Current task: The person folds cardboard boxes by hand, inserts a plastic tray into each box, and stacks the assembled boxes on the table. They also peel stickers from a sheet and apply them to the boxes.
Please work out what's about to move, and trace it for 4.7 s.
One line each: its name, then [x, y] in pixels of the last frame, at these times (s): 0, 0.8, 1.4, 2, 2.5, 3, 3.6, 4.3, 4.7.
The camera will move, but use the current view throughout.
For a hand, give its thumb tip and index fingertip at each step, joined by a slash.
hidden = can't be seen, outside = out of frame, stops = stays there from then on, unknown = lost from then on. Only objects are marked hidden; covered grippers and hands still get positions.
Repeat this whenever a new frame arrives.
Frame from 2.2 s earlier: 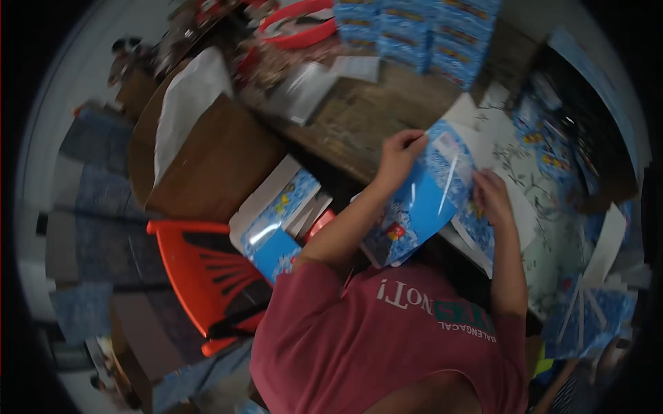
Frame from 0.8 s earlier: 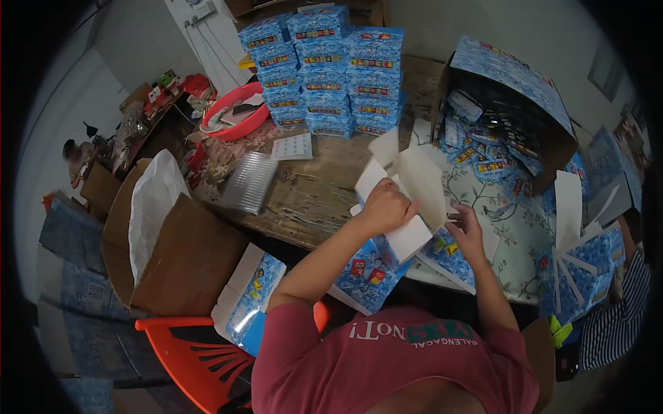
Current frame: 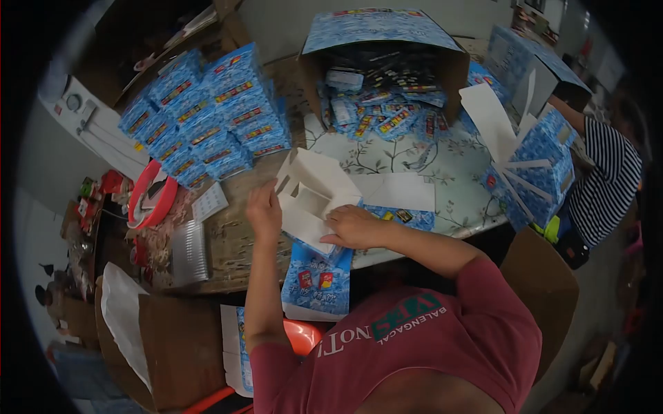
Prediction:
blue printed cardboard box: [314, 202] [314, 216] [297, 192] [347, 222] [361, 251] [303, 247] [221, 228] stops
blue printed cardboard box: [388, 212] [388, 212] [388, 212] [388, 212] [388, 212] [388, 212] [388, 212] [335, 217] [312, 165]
left hand: [271, 192]/[274, 180] [271, 204]/[267, 203] [252, 199]/[246, 187] [359, 279]/[355, 262] [322, 252]/[308, 230] [265, 256]/[249, 232] [304, 219]/[290, 207] [305, 199]/[305, 201] [266, 186]/[257, 170]
right hand: [328, 235]/[333, 222] [328, 210]/[315, 198] [435, 152]/[435, 134] [376, 210]/[371, 193] [398, 213]/[393, 218] [371, 197]/[373, 189] [363, 212]/[358, 194] [366, 199]/[366, 186] [347, 161]/[341, 158]

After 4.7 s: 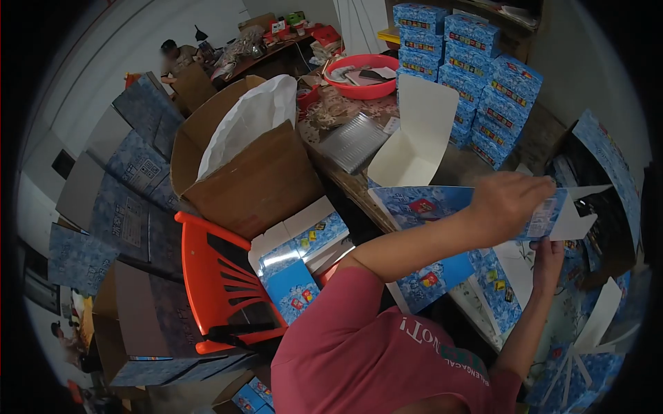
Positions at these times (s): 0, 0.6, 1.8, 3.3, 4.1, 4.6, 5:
blue printed cardboard box: [534, 215] [541, 233] [533, 245] [583, 267] stops
blue printed cardboard box: [487, 274] [487, 274] [487, 274] [484, 265] [485, 227] [486, 251] [548, 198]
left hand: [534, 203]/[543, 190] [520, 229]/[526, 202] [528, 202]/[536, 193] [470, 239]/[472, 216] [469, 193]/[470, 189] [476, 255]/[485, 242] [503, 201]/[499, 160]
right hand: [541, 237]/[539, 229] [560, 286]/[568, 273] [524, 273]/[530, 264] [519, 283]/[523, 280] [502, 241]/[500, 239] [507, 284]/[505, 282] [556, 266]/[559, 254]

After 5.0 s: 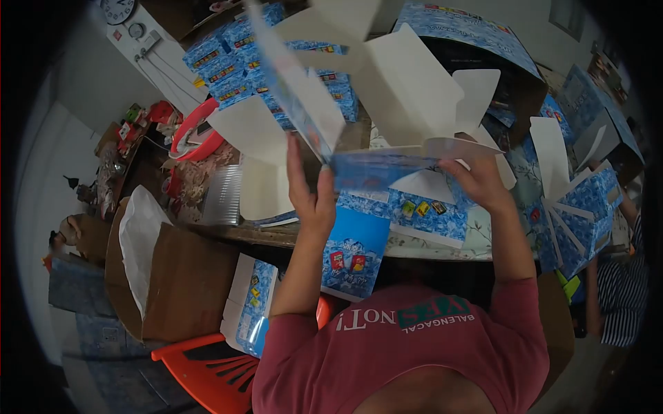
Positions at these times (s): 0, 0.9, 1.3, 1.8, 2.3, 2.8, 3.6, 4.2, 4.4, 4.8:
blue printed cardboard box: [485, 124] [485, 124] [485, 124] [485, 124] [505, 154] [498, 152] stops
blue printed cardboard box: [368, 124] [396, 179] [390, 196] [395, 197] [414, 99] [428, 108] stops
blue printed cardboard box: [388, 212] [388, 212] [388, 212] [388, 212] [388, 212] [387, 203] [359, 171] [376, 146] [362, 169] [401, 180]
left hand: [324, 168]/[294, 136] [361, 136]/[361, 122] [377, 183]/[385, 176] [356, 172]/[347, 169] [398, 151]/[400, 139] [338, 188]/[335, 191] [324, 171]/[318, 152] [336, 173]/[317, 152] [336, 176]/[323, 155] [395, 175]/[387, 180]
right hand: [444, 168]/[439, 154] [402, 211]/[402, 198] [404, 173]/[395, 161] [421, 171]/[419, 150] [492, 177]/[497, 171] [417, 204]/[419, 194] [400, 168]/[392, 171] [422, 175]/[419, 160] [432, 185]/[426, 171] [447, 205]/[454, 185]

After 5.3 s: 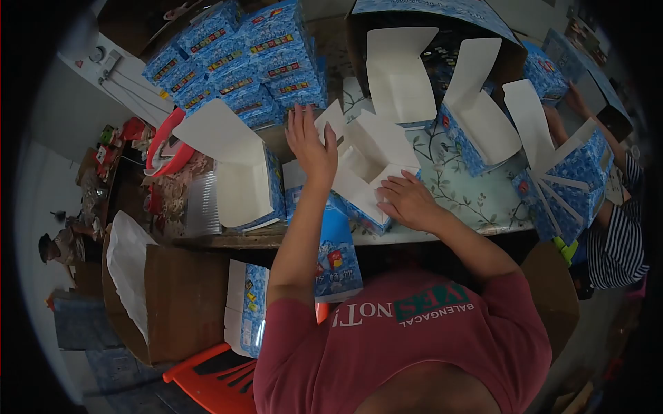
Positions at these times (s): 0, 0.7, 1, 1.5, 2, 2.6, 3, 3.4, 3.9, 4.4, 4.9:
blue printed cardboard box: [371, 171] [369, 181] [372, 177] [329, 118] stops
clear ribbed plastic tray: [201, 204] [201, 204] [201, 204] [201, 204] [201, 204] [193, 194] [222, 194] [289, 168] [328, 123] hidden hidden
clear ribbed plastic tray: hidden hidden hidden hidden hidden hidden hidden hidden hidden [213, 203] [162, 194]
left hand: [325, 125]/[321, 114] [321, 157]/[319, 150] [324, 155]/[321, 153] [335, 209]/[340, 197] [191, 200]/[184, 204] [175, 210]/[174, 212] [205, 225]/[208, 219] [279, 199]/[275, 206] [225, 180]/[219, 183] [193, 217]/[190, 219] [178, 232]/[173, 229]
right hand: [383, 208]/[382, 189] [380, 174]/[366, 159] [386, 150]/[375, 135] [397, 169]/[395, 164] [384, 192]/[379, 181] [385, 191]/[378, 181] [350, 171]/[346, 164] [333, 162]/[343, 161] [352, 100]/[358, 100] [355, 166]/[357, 164] [332, 176]/[331, 173]

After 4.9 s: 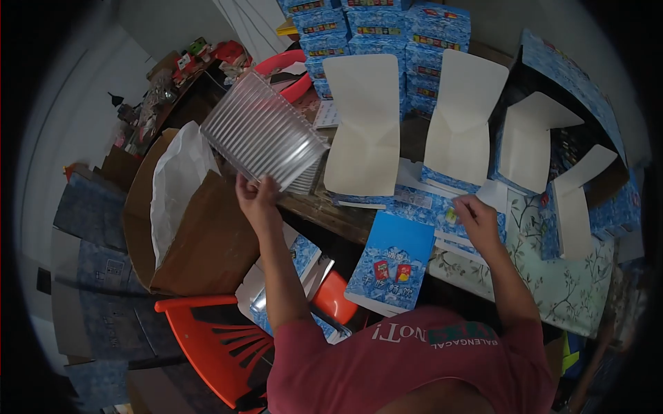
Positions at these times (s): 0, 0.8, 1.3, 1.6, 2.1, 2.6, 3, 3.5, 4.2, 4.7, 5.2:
blue printed cardboard box: [363, 150] [363, 150] [363, 150] [363, 150] [363, 150] [363, 150] [363, 150] [363, 150] [387, 174] [393, 180] [374, 214]
blue printed cardboard box: [523, 150] [523, 150] [523, 150] [523, 150] [523, 150] [526, 147] [524, 144] [525, 149] [494, 128] [483, 127] [477, 138]
clear ribbed plastic tray: hidden hidden hidden hidden hidden hidden hidden hidden [392, 185] [399, 191] [389, 214]
clear ribbed plastic tray: [263, 129] [420, 170] [417, 182] [406, 185] [421, 192] [385, 182] [265, 178] [276, 153] [304, 163] stops
clear ribbed plastic tray: hidden hidden hidden [569, 226] [582, 233] hidden hidden hidden hidden hidden hidden
left hand: [263, 178]/[257, 172] [434, 200]/[435, 207] [430, 208]/[431, 215] [419, 215]/[420, 221] [440, 226]/[439, 231] [391, 222]/[394, 226] [279, 207]/[288, 210] [264, 163]/[260, 165] [349, 161]/[344, 152] [337, 147]/[338, 148] [282, 182]/[285, 176]
right hand: [458, 207]/[456, 202] [556, 176]/[560, 176] [559, 161]/[561, 160] [598, 233]/[598, 233] [568, 202]/[575, 198] [539, 173]/[538, 169] [545, 177]/[542, 171] [519, 181]/[520, 176] [487, 161]/[484, 156] [500, 157]/[494, 150] [456, 149]/[458, 137]

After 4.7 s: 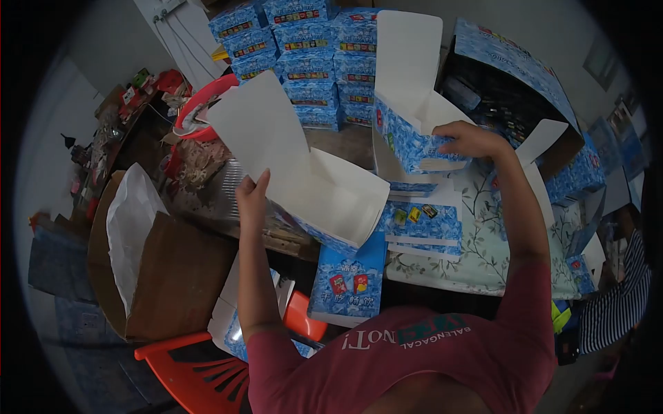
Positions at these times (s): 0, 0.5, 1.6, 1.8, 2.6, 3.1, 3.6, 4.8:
blue printed cardboard box: [331, 195] [314, 233] [381, 190] [382, 192] [410, 235] [433, 246] [562, 296] hidden
blue printed cardboard box: [535, 184] [535, 184] [526, 192] [522, 178] [511, 180] [513, 239] hidden hidden
blue printed cardboard box: [420, 124] [416, 138] [404, 137] [408, 141] [460, 236] [491, 271] hidden hidden
blue printed cardboard box: [396, 168] [396, 168] [430, 182] [436, 185] [439, 240] [472, 265] hidden hidden
clear ribbed plastic tray: [340, 205] [330, 230] hidden hidden hidden hidden hidden hidden
left hand: [271, 171]/[273, 172] [220, 217]/[223, 210] [350, 149]/[341, 144] [331, 127]/[315, 121] [394, 143]/[393, 154] [447, 188]/[459, 179] [378, 224]/[363, 198] [335, 200]/[334, 194]
right hand: [439, 152]/[432, 146] [391, 153]/[392, 140] [515, 215]/[522, 209] [537, 197]/[540, 190] [541, 208]/[544, 193] [463, 186]/[487, 203] [597, 349]/[586, 347] [422, 208]/[424, 192]

